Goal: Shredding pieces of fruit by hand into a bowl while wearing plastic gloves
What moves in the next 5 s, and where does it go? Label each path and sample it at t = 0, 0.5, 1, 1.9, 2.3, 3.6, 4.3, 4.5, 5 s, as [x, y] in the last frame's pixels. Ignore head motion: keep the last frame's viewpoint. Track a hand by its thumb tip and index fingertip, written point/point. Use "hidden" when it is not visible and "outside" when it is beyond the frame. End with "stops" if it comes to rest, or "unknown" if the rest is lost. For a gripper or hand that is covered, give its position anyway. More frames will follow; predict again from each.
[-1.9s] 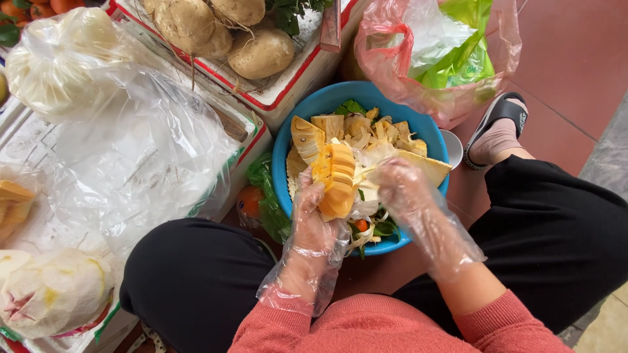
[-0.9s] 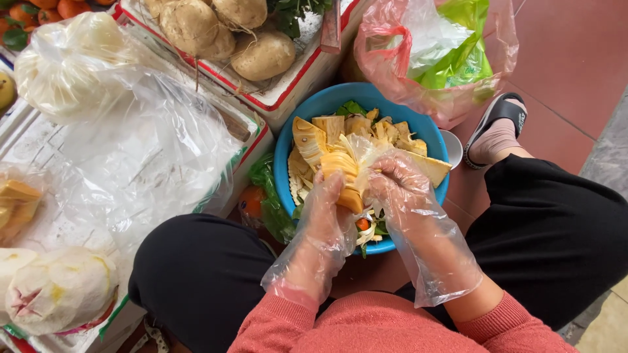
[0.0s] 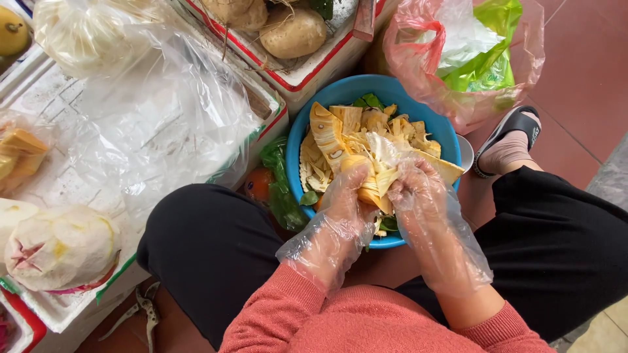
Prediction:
yellow jackfruit piece: [371, 181] [339, 164] [362, 179] [336, 178] [333, 181] [359, 180] [365, 183] [368, 180] [364, 173]
left hand: [364, 165]/[359, 158] [317, 157]/[329, 146] [369, 179]/[359, 144] [305, 144]/[326, 136] [290, 152]/[323, 141] [340, 168]/[354, 154] [347, 155]/[354, 155] [347, 154]/[355, 143] [379, 174]/[344, 132]
right hand: [401, 167]/[408, 169] [465, 156]/[474, 153] [393, 199]/[400, 147] [390, 207]/[394, 160] [417, 192]/[430, 158] [423, 222]/[475, 144] [397, 196]/[398, 191] [402, 192]/[401, 184] [390, 192]/[388, 178]

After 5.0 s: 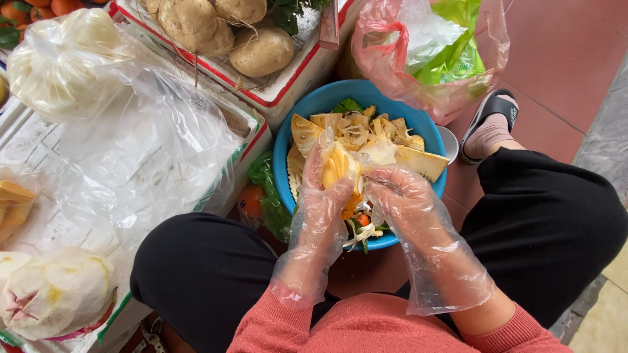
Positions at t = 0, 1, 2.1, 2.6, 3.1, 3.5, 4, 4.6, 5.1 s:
yellow jackfruit piece: [341, 176] [351, 178] [363, 178] [369, 188] [371, 187] [373, 191] [360, 192] [351, 177] [356, 180]
left hand: [353, 176]/[315, 139] [309, 165]/[333, 144] [316, 159]/[335, 146] [383, 201]/[347, 148] [372, 198]/[349, 148] [367, 192]/[349, 147] [360, 202]/[341, 131] [317, 151]/[337, 139] [337, 152]/[346, 149]
right hand: [371, 190]/[367, 177] [397, 168]/[399, 140] [386, 165]/[387, 160] [373, 223]/[361, 171] [380, 212]/[382, 170] [387, 197]/[387, 166] [418, 151]/[390, 149] [419, 179]/[433, 125] [387, 190]/[394, 137]

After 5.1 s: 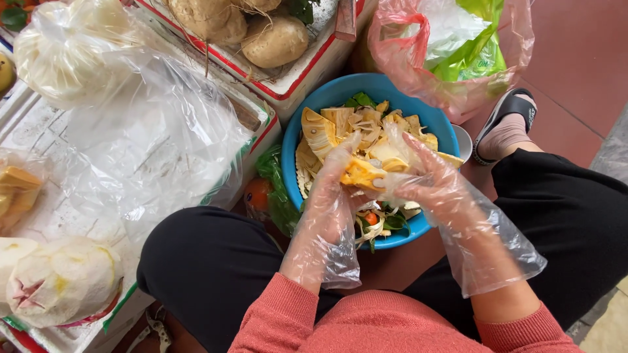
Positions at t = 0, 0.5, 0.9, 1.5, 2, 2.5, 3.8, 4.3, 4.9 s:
yellow jackfruit piece: [363, 175] [367, 180] [361, 188] [363, 193] [360, 195] [356, 198] [360, 195] [353, 186] [381, 166]
left hand: [348, 144]/[356, 143] [345, 158]/[351, 150] [352, 160]/[354, 151] [357, 165]/[363, 167] [349, 164]/[343, 164] [352, 166]/[353, 172] [334, 173]/[346, 174] [329, 151]/[348, 166] [323, 160]/[326, 120]
right hand: [394, 187]/[404, 134] [396, 187]/[395, 164] [392, 197]/[374, 176] [374, 202]/[379, 187] [372, 201]/[370, 185] [357, 206]/[357, 189] [370, 191]/[357, 175] [388, 178]/[388, 157] [379, 188]/[387, 159]

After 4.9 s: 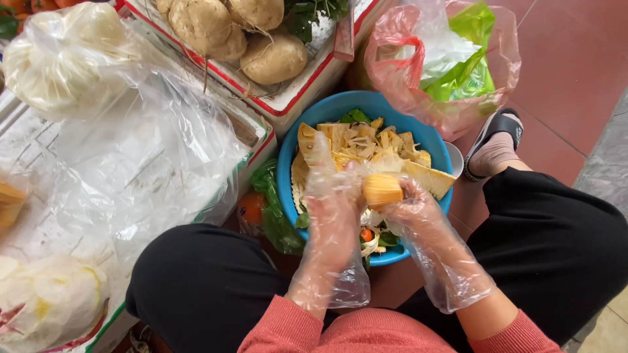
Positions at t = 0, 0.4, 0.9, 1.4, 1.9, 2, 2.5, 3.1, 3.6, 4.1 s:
yellow jackfruit piece: [382, 189] [367, 186] [366, 197] [367, 201] [365, 201] [365, 202] [367, 211] [371, 203] [356, 197] [366, 205]
left hand: [329, 189]/[330, 146] [349, 174]/[357, 162] [342, 193]/[341, 166] [365, 199]/[355, 167] [380, 200]/[370, 169] [383, 194]/[373, 170] [365, 199]/[365, 176] [362, 199]/[353, 170] [352, 205]/[337, 169] [349, 192]/[344, 172]
right hand: [381, 211]/[388, 182] [383, 217]/[394, 180] [426, 204]/[459, 149] [389, 220]/[387, 213] [381, 222]/[378, 219] [377, 226]/[375, 219] [377, 224]/[379, 223] [412, 210]/[409, 201] [442, 190]/[448, 182] [404, 201]/[403, 200]

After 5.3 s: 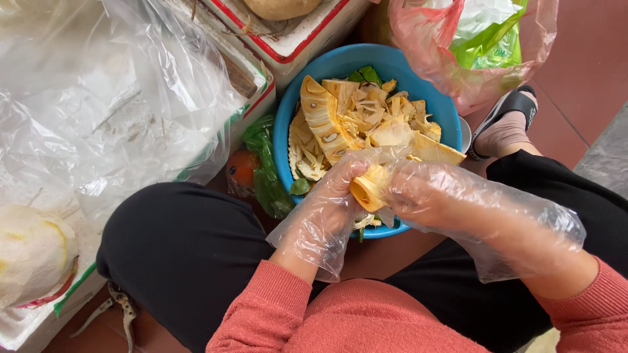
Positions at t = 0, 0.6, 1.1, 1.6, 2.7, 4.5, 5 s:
yellow jackfruit piece: [371, 187] [372, 189] [379, 196] [383, 198] [387, 195] [392, 191] [387, 184]
left hand: [363, 157]/[373, 153] [366, 161]/[376, 159] [379, 170]/[390, 167] [388, 173]/[396, 170] [382, 172]/[398, 167] [392, 169]/[392, 156] [380, 168]/[380, 147]
right hand: [421, 164]/[414, 169] [404, 190]/[405, 191] [425, 164]/[418, 164] [405, 212]/[402, 201] [410, 208]/[408, 197] [436, 163]/[443, 170] [410, 199]/[409, 182]

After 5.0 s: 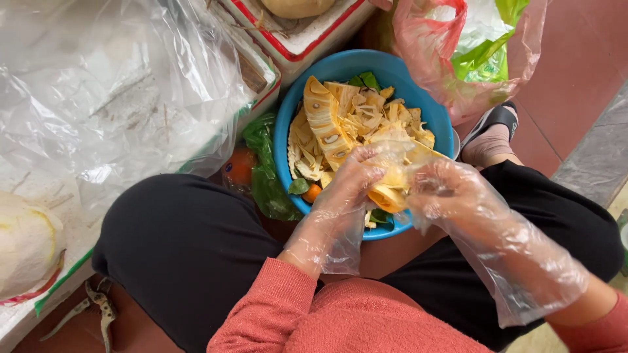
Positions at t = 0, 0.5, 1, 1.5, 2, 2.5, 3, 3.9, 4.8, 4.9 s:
yellow jackfruit piece: [389, 188] [380, 177] [378, 181] [373, 176] [370, 177] [374, 173] [357, 166] [365, 165] [339, 154] [334, 154]
left hand: [383, 172]/[381, 152] [380, 181]/[368, 147] [382, 176]/[373, 152] [379, 165]/[365, 148] [369, 165]/[355, 153] [382, 177]/[372, 156] [344, 135]/[347, 132] [357, 146]/[342, 137] [322, 137]/[331, 137] [313, 145]/[331, 139]
right hand: [412, 204]/[411, 187] [390, 184]/[395, 172] [394, 191]/[394, 179] [390, 195]/[393, 181] [383, 196]/[387, 193] [397, 201]/[388, 194] [426, 193]/[429, 188] [381, 180]/[383, 174] [391, 170]/[394, 166] [397, 171]/[402, 163]

